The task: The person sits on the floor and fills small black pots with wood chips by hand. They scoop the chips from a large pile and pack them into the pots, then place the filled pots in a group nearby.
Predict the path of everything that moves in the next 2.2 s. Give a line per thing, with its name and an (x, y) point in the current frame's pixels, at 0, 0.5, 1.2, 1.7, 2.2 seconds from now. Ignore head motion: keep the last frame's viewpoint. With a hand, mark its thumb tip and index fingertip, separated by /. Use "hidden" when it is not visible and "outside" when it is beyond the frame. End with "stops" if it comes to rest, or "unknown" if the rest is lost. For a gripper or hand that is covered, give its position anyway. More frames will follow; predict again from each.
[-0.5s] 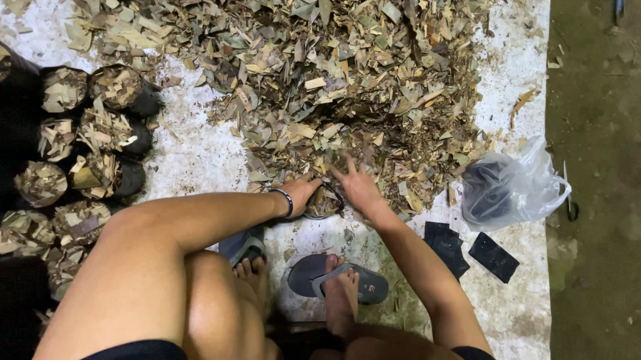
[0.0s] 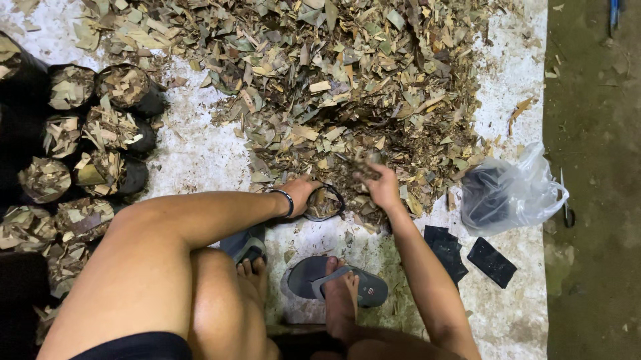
handful of wood chips: (368, 170) (321, 202) (319, 207) hidden hidden
left hand: (302, 203)/(319, 187) (305, 204)/(318, 185) (307, 203)/(322, 185) (309, 206)/(327, 182) (312, 211)/(322, 183)
right hand: (356, 174)/(356, 161) (326, 211)/(315, 200) (324, 219)/(317, 194) (320, 210)/(319, 210) (327, 210)/(320, 194)

